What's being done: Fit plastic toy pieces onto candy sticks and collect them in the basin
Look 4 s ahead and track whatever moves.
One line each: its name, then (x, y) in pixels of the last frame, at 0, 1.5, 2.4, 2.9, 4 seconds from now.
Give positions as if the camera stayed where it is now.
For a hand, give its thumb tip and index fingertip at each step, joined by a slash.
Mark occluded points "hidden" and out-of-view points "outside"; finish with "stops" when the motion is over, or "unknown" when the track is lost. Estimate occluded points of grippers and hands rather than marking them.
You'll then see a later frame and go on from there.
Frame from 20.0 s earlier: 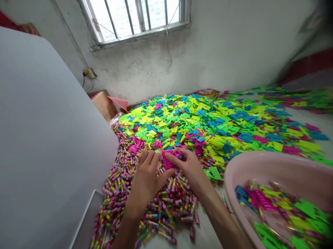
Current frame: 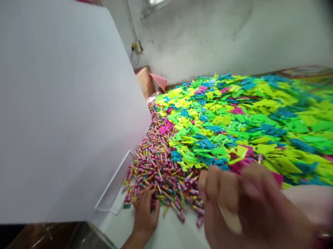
green plastic toy piece: hidden (187, 176) (173, 212) (173, 224) (175, 225)
pink-wrapped candy stick: hidden hidden (143, 201) (157, 206) (163, 212)
left hand: (154, 202)/(157, 192) (153, 204)/(156, 198) (150, 203)/(149, 201) (161, 207)/(165, 199) (164, 214)/(170, 209)
right hand: (259, 177)/(235, 194) (188, 167)/(189, 162) (166, 211)/(171, 206) (166, 222)/(168, 218) (169, 218)/(172, 221)

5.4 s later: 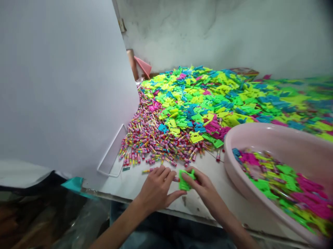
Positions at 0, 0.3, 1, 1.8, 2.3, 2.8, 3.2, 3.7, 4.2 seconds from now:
yellow plastic toy piece: (196, 138) (196, 138) (197, 138) (179, 176) (177, 174) (177, 175) (178, 176) (177, 179) (179, 174)
pink-wrapped candy stick: hidden (152, 168) (145, 163) (163, 174) (163, 173) (162, 174) (164, 174) (164, 178) (166, 172)
left hand: (183, 191)/(175, 175) (155, 172)/(157, 165) (147, 166)/(147, 161) (166, 172)/(169, 174) (168, 174)/(168, 172) (167, 174)/(167, 172) (168, 176)/(168, 176) (167, 178)/(169, 179) (172, 181)/(169, 170)

